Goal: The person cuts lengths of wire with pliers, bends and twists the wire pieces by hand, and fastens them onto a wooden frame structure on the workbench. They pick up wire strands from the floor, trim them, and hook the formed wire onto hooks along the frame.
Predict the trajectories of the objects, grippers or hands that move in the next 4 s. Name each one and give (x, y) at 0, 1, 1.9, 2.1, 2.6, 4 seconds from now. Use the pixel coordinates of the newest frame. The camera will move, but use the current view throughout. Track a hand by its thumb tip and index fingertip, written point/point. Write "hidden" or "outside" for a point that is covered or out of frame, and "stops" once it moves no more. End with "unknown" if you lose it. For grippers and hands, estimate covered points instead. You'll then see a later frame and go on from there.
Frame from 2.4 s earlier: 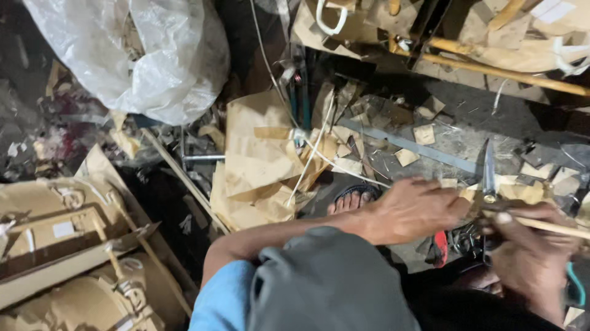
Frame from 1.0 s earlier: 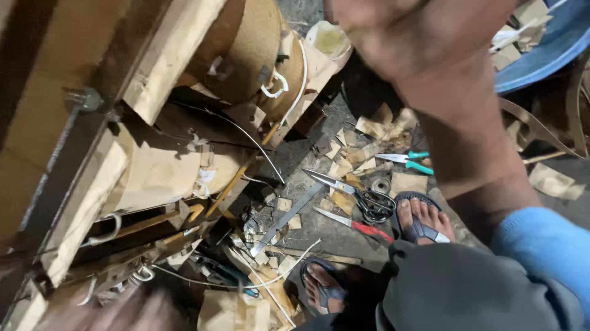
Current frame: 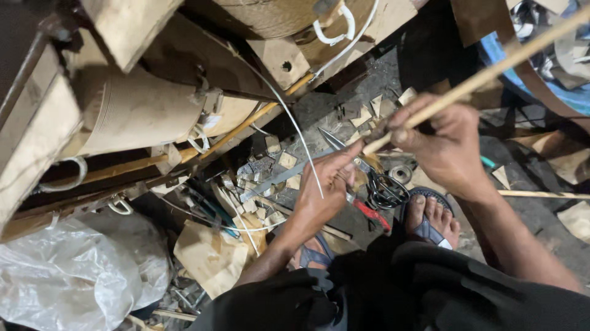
long thin wooden stick: (479, 80) (345, 54) (381, 14) (376, 18) (368, 7) (353, 35)
left hand: (346, 167)/(361, 140) (275, 112)/(265, 98) (272, 110)/(260, 99) (287, 105)/(272, 89) (272, 90)/(269, 76) (279, 92)/(281, 95)
right hand: (391, 130)/(395, 123) (292, 64)/(298, 57) (310, 73)/(302, 73) (326, 57)/(313, 60) (285, 57)/(288, 62) (319, 55)/(306, 63)

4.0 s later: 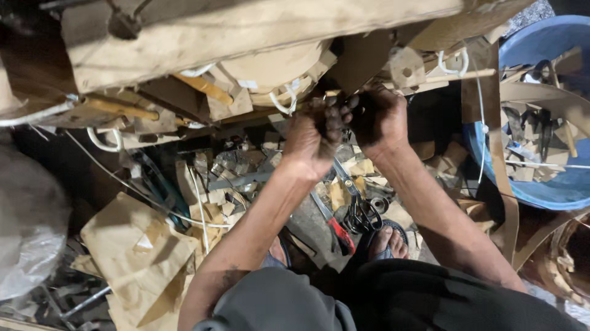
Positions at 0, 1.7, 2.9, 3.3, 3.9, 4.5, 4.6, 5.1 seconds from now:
left hand: (326, 98)/(330, 102) (304, 116)/(310, 114) (289, 155)/(291, 146) (293, 158)/(293, 156) (287, 164)/(289, 156) (296, 170)/(296, 161) (291, 165)/(289, 157) (255, 177)/(251, 170)
right hand: (372, 85)/(358, 86) (322, 171)/(315, 166) unknown

